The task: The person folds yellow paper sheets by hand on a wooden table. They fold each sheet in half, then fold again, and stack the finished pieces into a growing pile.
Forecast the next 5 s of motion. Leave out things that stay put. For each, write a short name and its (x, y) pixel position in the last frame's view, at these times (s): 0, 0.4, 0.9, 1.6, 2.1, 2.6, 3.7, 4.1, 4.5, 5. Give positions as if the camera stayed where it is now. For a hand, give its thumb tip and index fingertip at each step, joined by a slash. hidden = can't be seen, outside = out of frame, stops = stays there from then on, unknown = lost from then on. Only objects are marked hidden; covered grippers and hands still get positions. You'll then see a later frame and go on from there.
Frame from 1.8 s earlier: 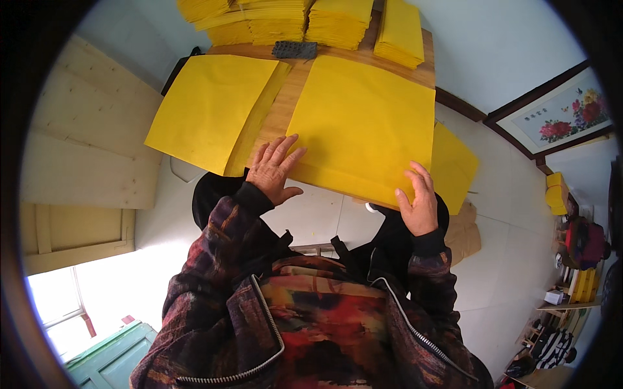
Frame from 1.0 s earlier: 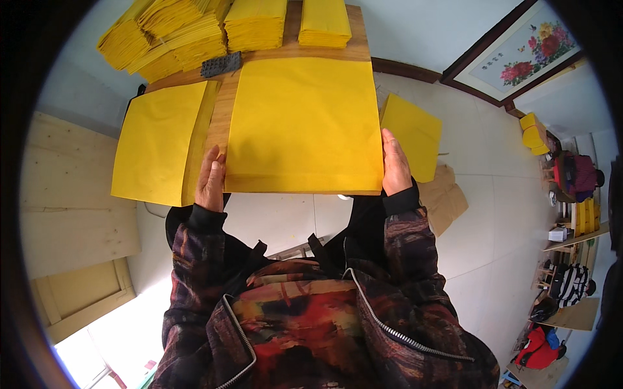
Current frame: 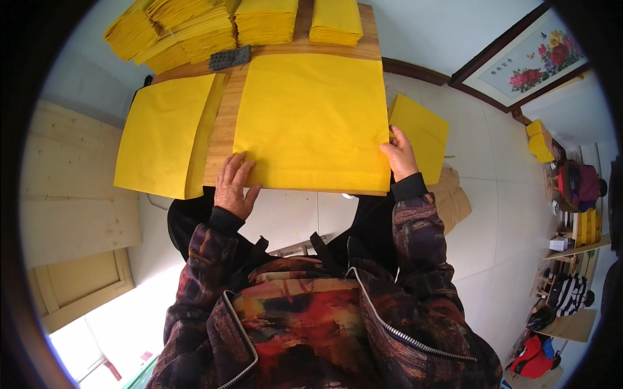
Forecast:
left hand: (257, 187)/(252, 163) (238, 187)/(234, 170) (232, 181)/(233, 168) (263, 198)/(260, 162) (249, 195)/(256, 171) (235, 186)/(242, 178) (236, 128)/(225, 132) (237, 121)/(229, 122) stops

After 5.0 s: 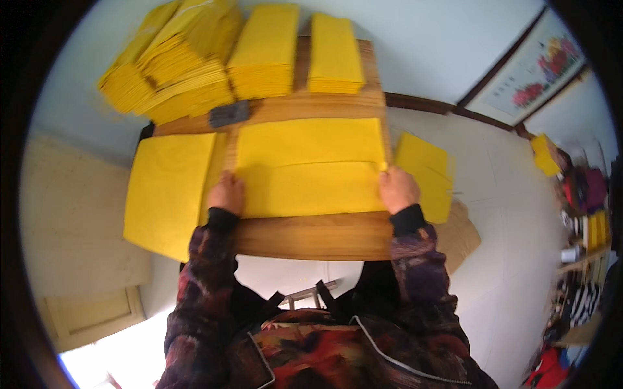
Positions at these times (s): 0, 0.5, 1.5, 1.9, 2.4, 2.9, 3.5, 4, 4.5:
yellow paper sheet: (311, 166) (313, 166) (309, 166) (307, 164) (311, 165) (315, 162) (314, 164) (312, 202) (315, 215)
left hand: (241, 179)/(234, 179) (245, 180)/(234, 182) (243, 177)/(237, 179) (317, 186)/(317, 169) (275, 200)/(261, 173) (268, 201)/(256, 174) (272, 198)/(257, 173) (279, 254)/(275, 236) (263, 268)/(263, 259)
right hand: (381, 173)/(389, 178) (386, 173)/(396, 177) (355, 184)/(372, 166) (357, 185)/(373, 165) (358, 186)/(375, 164) (252, 206)/(270, 171) (398, 201)/(416, 186) (322, 275)/(323, 250) (352, 257)/(351, 256)

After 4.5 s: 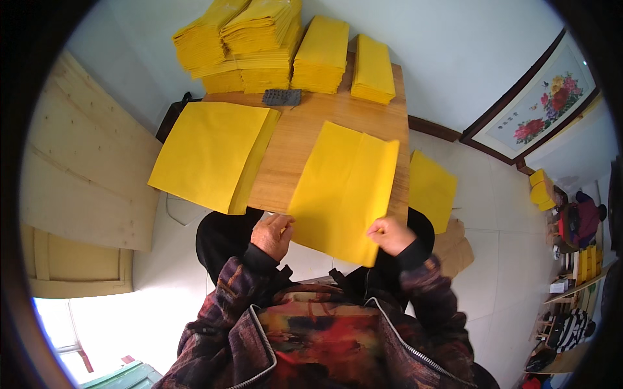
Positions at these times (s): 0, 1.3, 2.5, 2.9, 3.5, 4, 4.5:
left hand: (291, 229)/(293, 221) (322, 210)/(324, 181) (342, 204)/(343, 173) (349, 204)/(346, 174) (349, 200)/(346, 173) (321, 165)/(312, 142) (305, 164)/(296, 142)
right hand: (369, 235)/(367, 235) (408, 192)/(411, 181) (400, 163)/(402, 170) (402, 165)/(405, 170) (362, 177)/(370, 155) (363, 177)/(373, 155) (313, 170)/(331, 146)

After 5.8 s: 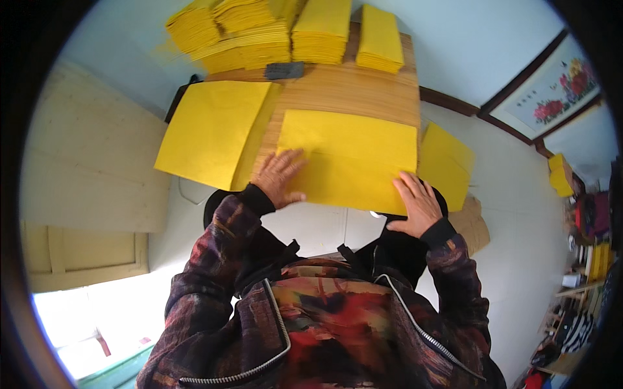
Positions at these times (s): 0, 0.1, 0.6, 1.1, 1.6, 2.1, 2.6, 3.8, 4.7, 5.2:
left hand: (300, 188)/(302, 152) (289, 205)/(298, 171) (278, 193)/(290, 178) (281, 194)/(284, 183) (282, 164)/(283, 153) (281, 158)/(275, 158) (282, 157)/(270, 161) (281, 159)/(271, 144) (282, 157)/(271, 145) (287, 158)/(274, 144)
right hand: (394, 221)/(400, 180) (398, 219)/(400, 183) (406, 207)/(404, 187) (410, 211)/(406, 196) (411, 179)/(410, 174) (407, 169)/(414, 172) (406, 164)/(415, 172) (408, 164)/(417, 167) (410, 167)/(418, 170) (364, 163)/(371, 141)

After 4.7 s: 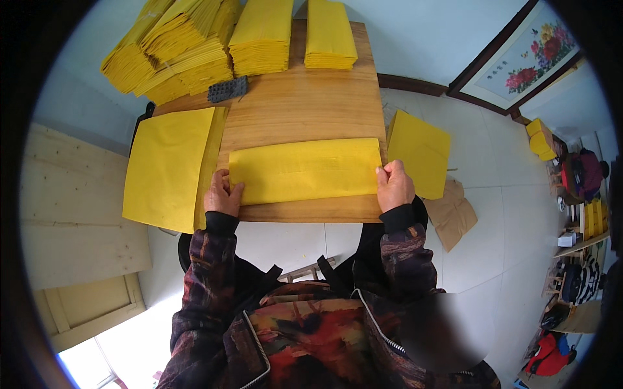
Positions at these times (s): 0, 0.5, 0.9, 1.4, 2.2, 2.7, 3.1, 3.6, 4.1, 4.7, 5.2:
yellow paper sheet: (306, 171) (303, 170) (302, 170) (302, 169) (302, 169) (319, 183) (324, 197) (328, 210) (329, 208) (315, 190) (320, 193)
left hand: (242, 185)/(228, 173) (246, 184)/(231, 172) (242, 187)/(230, 177) (294, 182)/(279, 154) (257, 183)/(247, 158) (267, 214)/(253, 191) (288, 191)/(282, 180) (296, 206)/(290, 207) (283, 226)/(282, 226) (256, 195)/(256, 188) (260, 195)/(257, 191)
right hand: (379, 170)/(388, 172) (327, 175)/(332, 150) (329, 176)/(334, 149) (332, 173)/(339, 146) (347, 153)/(359, 129) (322, 235)/(321, 238) (326, 216)/(318, 218) (341, 224)/(335, 216) (341, 221)/(336, 211) (329, 229)/(321, 229) (334, 218)/(318, 223)

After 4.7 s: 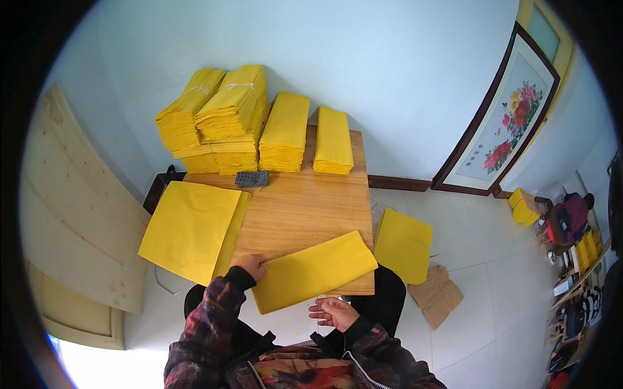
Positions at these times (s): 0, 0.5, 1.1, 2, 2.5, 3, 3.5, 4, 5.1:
yellow paper sheet: (314, 269) (318, 272) (322, 273) (312, 198) (312, 204) (311, 249) (313, 253) stops
left hand: (265, 269)/(265, 264) (267, 269)/(265, 267) (311, 255)/(306, 253) (292, 227)/(297, 209) (295, 234)/(300, 223) (301, 249)/(305, 242) (288, 255)/(282, 232) (324, 299)/(326, 270) (312, 276)/(313, 255)
right hand: (323, 303)/(316, 303) (328, 294)/(315, 298) (328, 292)/(316, 296) (336, 227)/(335, 220) (328, 235)/(326, 230) (321, 261)/(319, 261) (344, 266)/(350, 256) (314, 249)/(313, 228) (317, 261)/(321, 243)

